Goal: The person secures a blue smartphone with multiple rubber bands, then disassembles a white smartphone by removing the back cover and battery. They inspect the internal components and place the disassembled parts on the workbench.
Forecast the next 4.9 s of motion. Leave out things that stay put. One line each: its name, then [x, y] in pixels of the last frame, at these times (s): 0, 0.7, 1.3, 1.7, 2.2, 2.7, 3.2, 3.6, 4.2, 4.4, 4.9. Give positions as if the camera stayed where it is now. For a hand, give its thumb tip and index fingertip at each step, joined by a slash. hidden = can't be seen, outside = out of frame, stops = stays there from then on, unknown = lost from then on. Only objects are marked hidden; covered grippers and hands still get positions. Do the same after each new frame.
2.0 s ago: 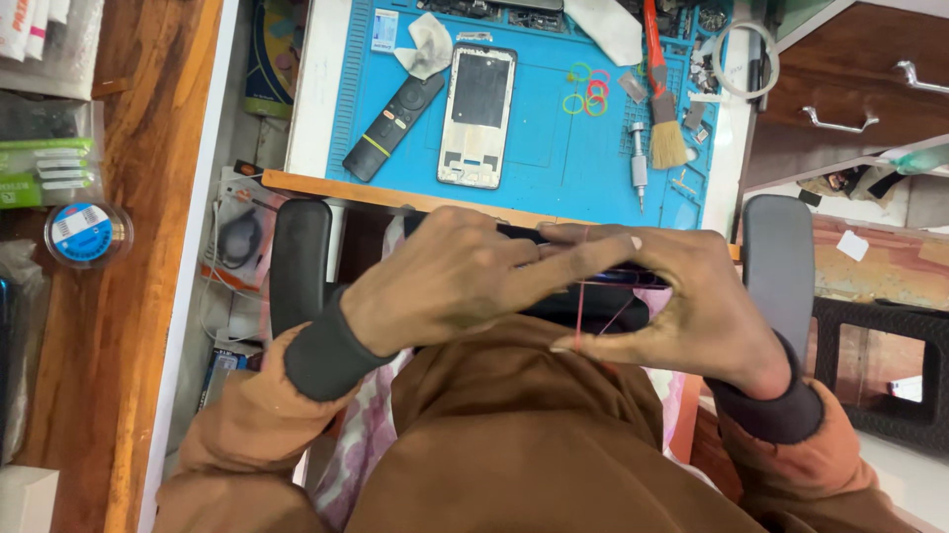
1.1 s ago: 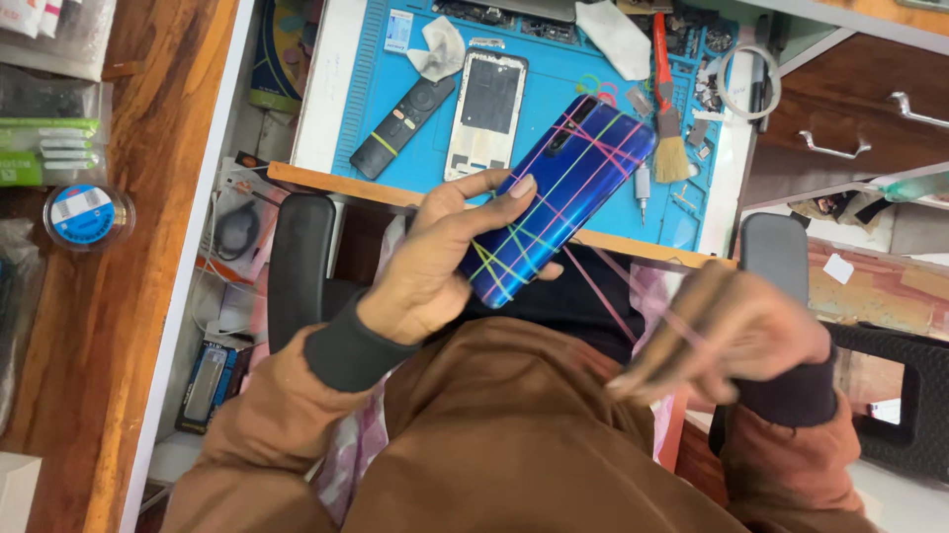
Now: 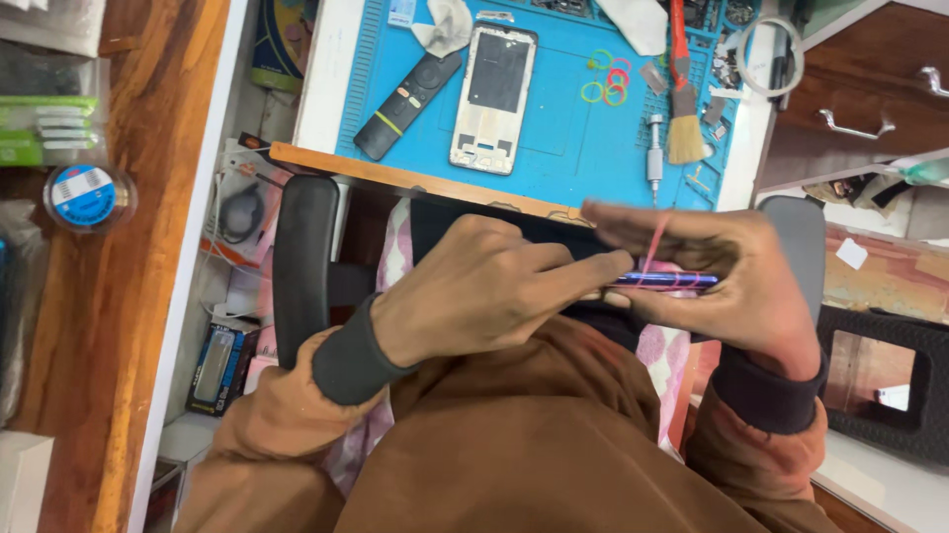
blue smartphone with rubber bands: [620, 280] [576, 230] [601, 213] [599, 215] [594, 206] [589, 211] [567, 158] [580, 136] [622, 69] [617, 59] [618, 51]
left hand: [572, 290]/[623, 254] [576, 223]/[576, 182] [583, 192]/[595, 173] [590, 216]/[597, 175] [592, 276]/[594, 164] [586, 287]/[594, 170] [574, 238]/[547, 107] [585, 212]/[581, 85] [621, 181]/[640, 17] [625, 174]/[640, 3] outside
right hand: [618, 306]/[608, 220] [647, 278]/[670, 145] [638, 237]/[710, 139] [646, 233]/[703, 157] [637, 234]/[711, 158] [627, 235]/[701, 158] [636, 213]/[732, 105] [600, 149]/[597, 102] [673, 42]/[589, 45] [671, 28]/[590, 28] [711, 7]/[568, 11]

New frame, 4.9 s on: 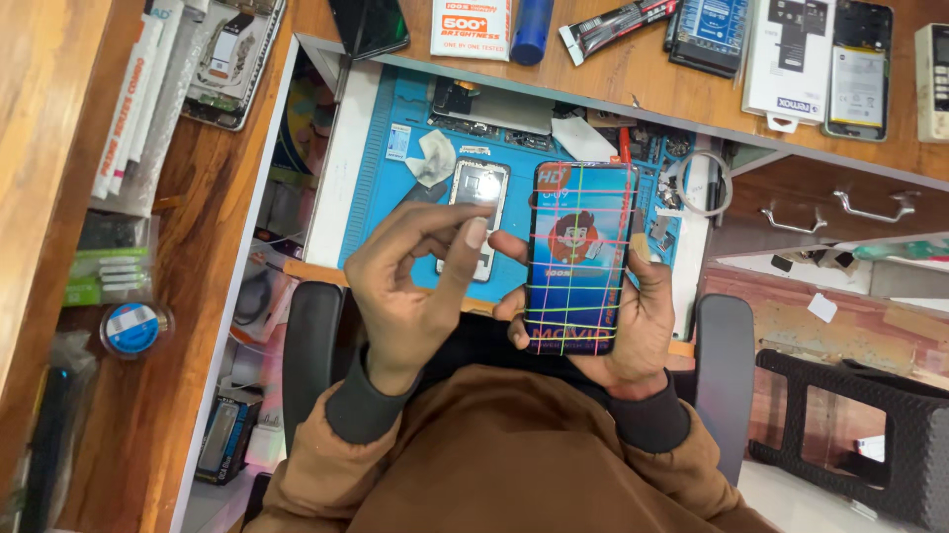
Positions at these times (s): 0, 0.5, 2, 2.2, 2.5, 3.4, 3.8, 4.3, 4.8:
blue smartphone with rubber bands: [578, 259] [591, 322] [572, 216] [596, 202] [601, 209] [570, 228] [534, 240] [543, 245] [543, 245]
white smartphone chassis: [476, 219] [476, 219] [476, 219] [473, 217] [476, 212] [481, 203] [459, 195] [466, 222] [434, 211]
phone display panel with orange flex cable: [494, 107] [494, 107] [494, 107] [494, 107] [494, 107] [494, 107] [494, 107] [486, 106] [490, 132]
left hand: [483, 231]/[486, 215] [525, 289]/[530, 245] [487, 232]/[476, 202] [500, 246]/[488, 203] [497, 242]/[487, 198] [484, 203]/[489, 156] [448, 164]/[472, 143] [474, 202]/[454, 172] [396, 185]/[417, 165]
right hand: [647, 238]/[538, 221] [668, 318]/[545, 287] [622, 196]/[544, 180] [652, 188]/[565, 172] [658, 192]/[583, 182] [574, 217]/[556, 210] [546, 221]/[544, 200] [516, 135]/[543, 99] [511, 175]/[538, 123]

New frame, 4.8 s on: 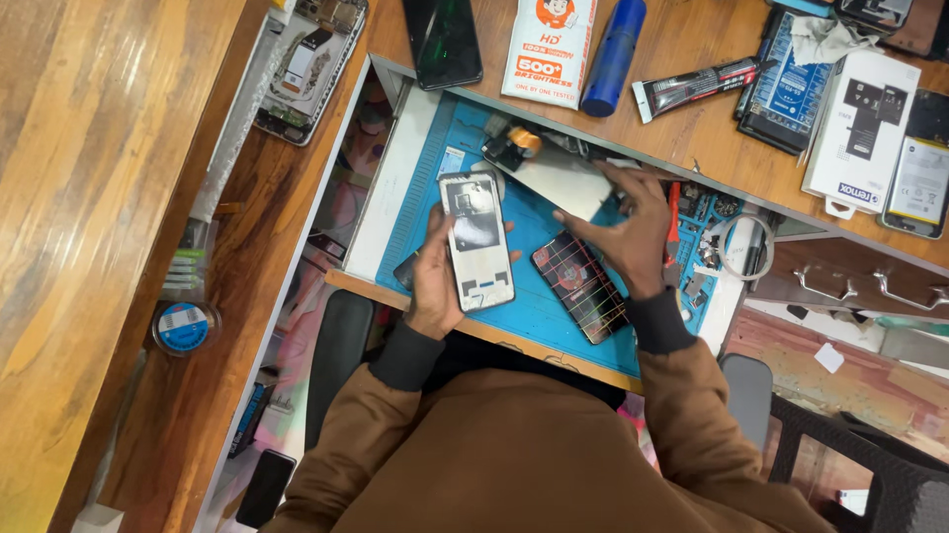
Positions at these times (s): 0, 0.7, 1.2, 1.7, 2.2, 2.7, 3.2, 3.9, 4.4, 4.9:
white smartphone chassis: [477, 240] [448, 239] [446, 224] [467, 223] [469, 227] [503, 242] [511, 251] [518, 256] [528, 260] [532, 259]
phone display panel with orange flex cable: [552, 172] [554, 238] [611, 244] [576, 268] [563, 282] [592, 271] [565, 263] [561, 255] stops
left hand: [448, 217]/[470, 195] [397, 216]/[449, 186] [397, 211]/[436, 169] [429, 220]/[442, 171] [436, 229]/[432, 173] [506, 266]/[471, 155] [512, 278]/[484, 161] [522, 277]/[497, 170] [537, 277]/[512, 174] [543, 275]/[518, 172]
right hand: [563, 217]/[601, 167] [538, 264]/[580, 197] [595, 258]/[697, 186] [568, 282]/[647, 195] [546, 302]/[621, 211] [586, 286]/[641, 174] [557, 293]/[592, 168] [555, 269]/[590, 151] [549, 285]/[595, 155] [544, 289]/[596, 159]

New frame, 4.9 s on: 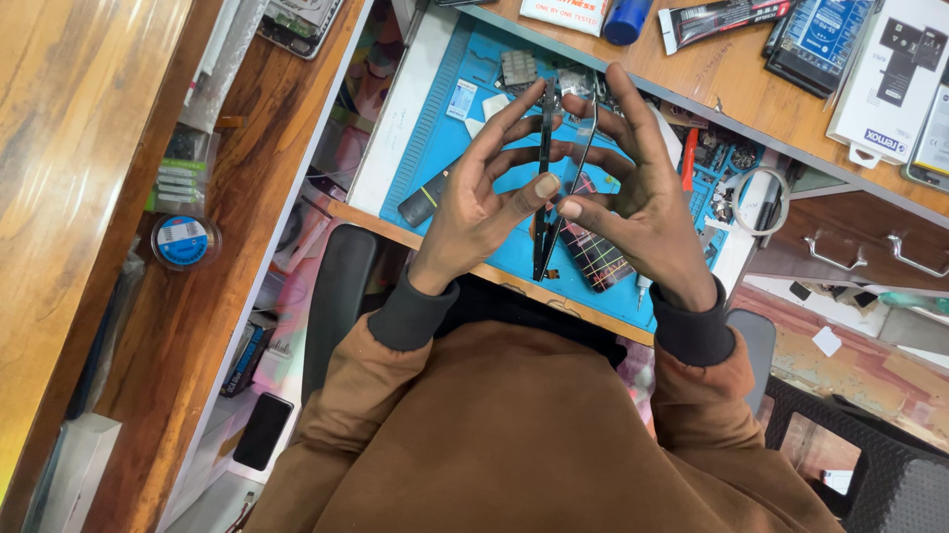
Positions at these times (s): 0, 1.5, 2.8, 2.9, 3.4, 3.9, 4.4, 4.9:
white smartphone chassis: [544, 178] [555, 184] [554, 187] [552, 187] [549, 188] [558, 190] stops
left hand: [557, 189]/[534, 86] [559, 200]/[539, 105] [556, 197]/[550, 107] [552, 196]/[549, 106] [554, 193]/[551, 105] [563, 197]/[561, 111] [567, 198]/[561, 111] [570, 203]/[565, 113]
right hand: [555, 212]/[618, 73] [579, 225]/[575, 145] [575, 216]/[586, 130] [580, 212]/[594, 126] [585, 211]/[597, 130] [572, 219]/[592, 131] [568, 226]/[583, 135] [566, 224]/[580, 135]

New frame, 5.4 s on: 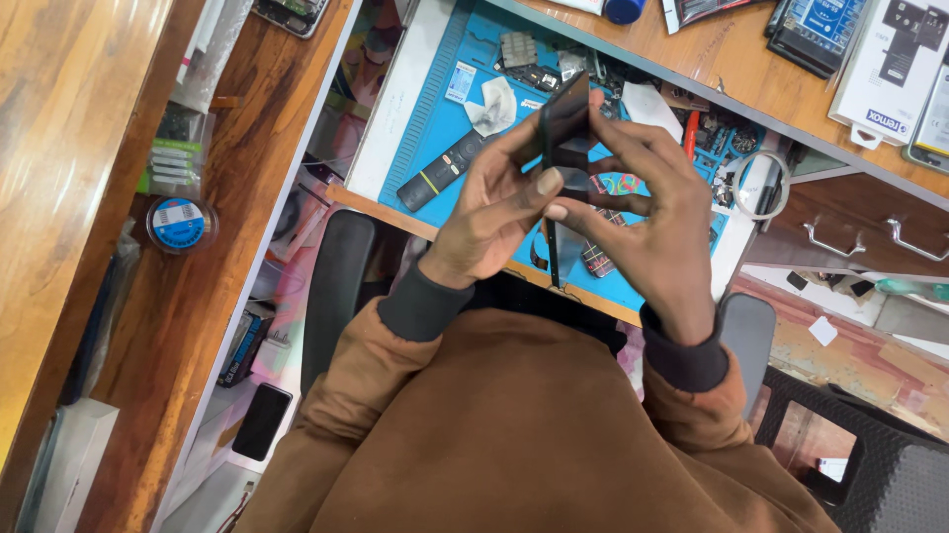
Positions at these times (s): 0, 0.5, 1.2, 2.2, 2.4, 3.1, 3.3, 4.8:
white smartphone chassis: [552, 178] [543, 156] [545, 135] [525, 163] [522, 164] [518, 163] [545, 176] [582, 204]
phone display panel with orange flex cable: [564, 175] [549, 156] [540, 134] hidden hidden hidden hidden hidden
left hand: [550, 178]/[570, 113] [505, 109]/[557, 66] [538, 111]/[486, 71] [535, 147]/[573, 120] [534, 149]/[568, 115] [512, 140]/[564, 131] [504, 141]/[583, 117] [593, 234]/[597, 133]
right hand: [549, 210]/[589, 111] [623, 214]/[630, 173] [598, 225]/[627, 203] [591, 255]/[608, 243] [586, 251]/[601, 250] [574, 272]/[593, 258] [599, 293]/[614, 257] [615, 213]/[608, 187]

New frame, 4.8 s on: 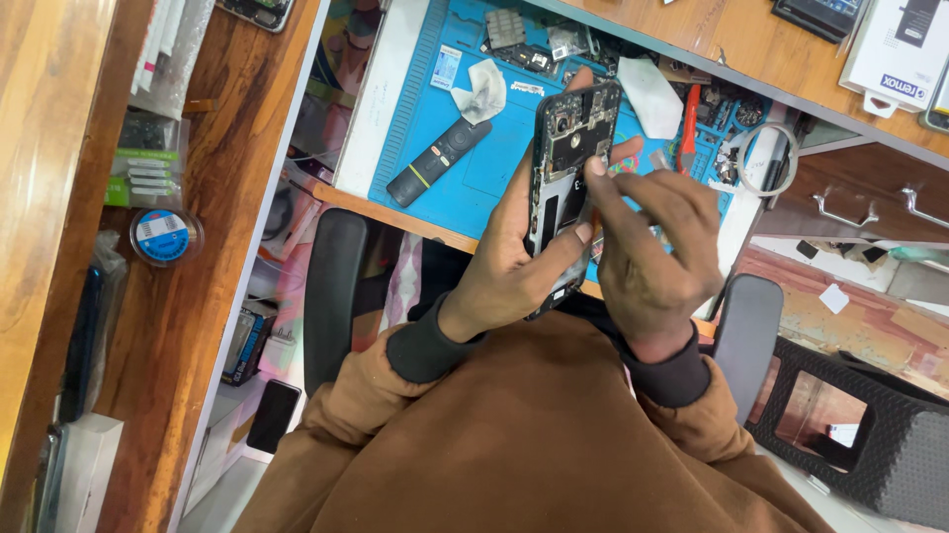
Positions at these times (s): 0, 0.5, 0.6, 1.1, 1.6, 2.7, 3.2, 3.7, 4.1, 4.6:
white smartphone chassis: [566, 192] [560, 192] [562, 189] [567, 208] [512, 219] [535, 231] [534, 228] stops
left hand: [580, 223]/[577, 116] [575, 236]/[561, 122] [581, 235]/[564, 111] [594, 222]/[588, 119] [534, 212]/[516, 131] [555, 204]/[557, 174] [554, 201]/[557, 171] [536, 191]/[559, 169] [533, 184]/[573, 171] [537, 182]/[570, 172]
right hand: [603, 199]/[592, 173] [591, 209]/[577, 179] [595, 213]/[577, 185] [603, 179]/[623, 116] [541, 183]/[537, 147] [915, 118]/outside [911, 109]/outside [942, 100]/outside outside outside

